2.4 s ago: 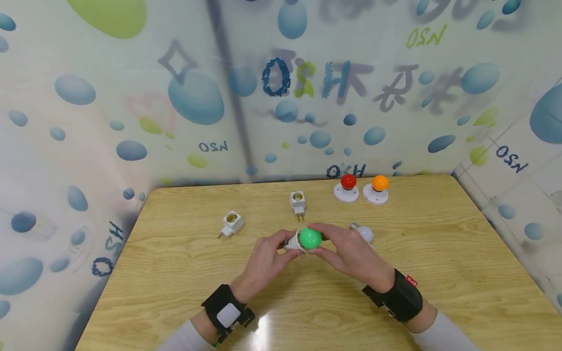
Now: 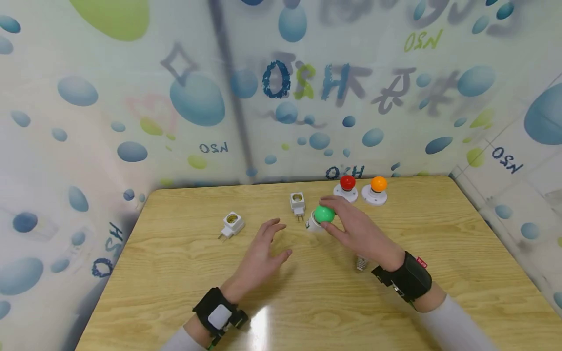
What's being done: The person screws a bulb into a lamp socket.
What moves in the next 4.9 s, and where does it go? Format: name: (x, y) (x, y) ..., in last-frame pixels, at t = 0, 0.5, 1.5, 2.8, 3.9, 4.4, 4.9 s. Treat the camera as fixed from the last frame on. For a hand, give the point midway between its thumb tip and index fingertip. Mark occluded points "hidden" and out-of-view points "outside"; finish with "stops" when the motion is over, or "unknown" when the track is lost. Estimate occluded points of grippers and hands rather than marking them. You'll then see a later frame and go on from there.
green light bulb: (323, 214) (324, 192) (320, 188) stops
white plug-in lamp socket: (313, 224) (319, 204) (319, 199) stops
white plug-in lamp socket: (298, 203) (298, 203) (298, 203) (298, 203) (297, 200) (288, 201) (283, 215)
left hand: (283, 238) (270, 233) (271, 237) (293, 198) (290, 204) (283, 204) (280, 216)
right hand: (316, 215) (317, 191) (313, 187) (351, 213) (349, 214) (351, 218) (354, 225)

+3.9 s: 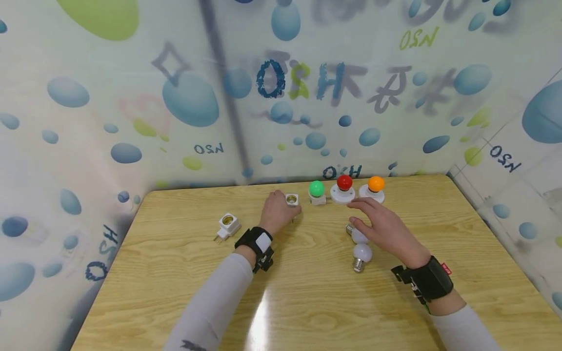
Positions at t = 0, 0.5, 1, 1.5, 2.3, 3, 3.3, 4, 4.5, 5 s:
white plug-in lamp socket: (292, 201) (283, 202) (279, 216) (278, 225) (285, 233) (291, 237) stops
white light bulb: (357, 234) (357, 234) (357, 234) (358, 231) (352, 221) (319, 228) (310, 231) (305, 235) (305, 236) (309, 233)
left hand: (286, 204) (279, 204) (276, 217) (274, 227) (282, 236) (287, 240) (286, 239) (288, 239) stops
right hand: (345, 214) (348, 219) (351, 226) (350, 230) (344, 221) (310, 231) (305, 234) (300, 237) (300, 238) (305, 240)

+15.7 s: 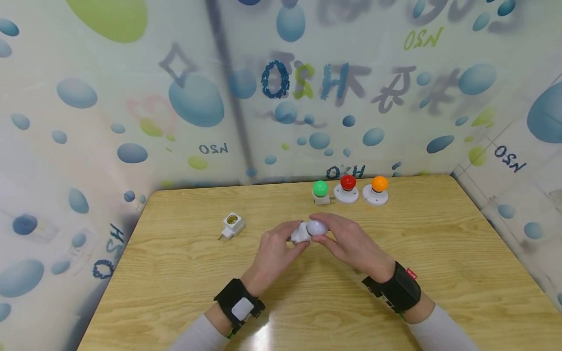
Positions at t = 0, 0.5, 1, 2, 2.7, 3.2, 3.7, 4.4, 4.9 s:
white plug-in lamp socket: (300, 233) (299, 230) (290, 226) (296, 202) (294, 200) stops
white light bulb: (317, 228) (316, 225) (303, 217) (296, 191) (293, 190) stops
left hand: (301, 235) (298, 230) (292, 226) (290, 200) (287, 196) (279, 193) (262, 200) (232, 217) (225, 220)
right hand: (308, 230) (306, 228) (320, 221) (334, 224) (333, 226) (331, 229) (335, 228) (353, 230) (356, 232)

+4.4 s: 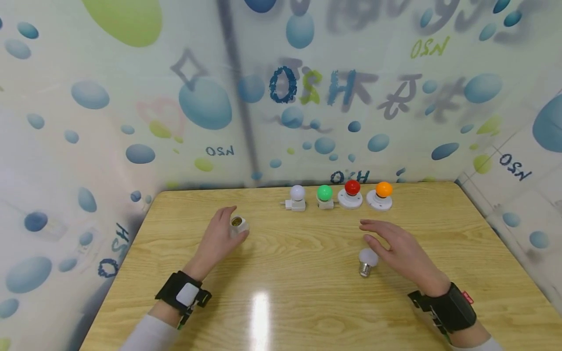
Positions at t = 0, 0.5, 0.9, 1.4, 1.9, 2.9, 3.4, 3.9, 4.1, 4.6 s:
white plug-in lamp socket: (238, 225) (237, 224) (238, 225) (238, 224) (252, 225) (266, 236) (281, 241) (291, 245) stops
white light bulb: (368, 259) (368, 259) (368, 259) (368, 259) (367, 257) (362, 245) (347, 232) (324, 236) (319, 236) (313, 240)
left hand: (237, 218) (230, 222) (232, 227) (232, 228) (246, 229) (261, 239) (276, 244) (285, 247) (290, 247) (295, 248)
right hand: (358, 235) (361, 236) (361, 237) (360, 241) (359, 249) (353, 245) (339, 235) (319, 239) (312, 241) (307, 245)

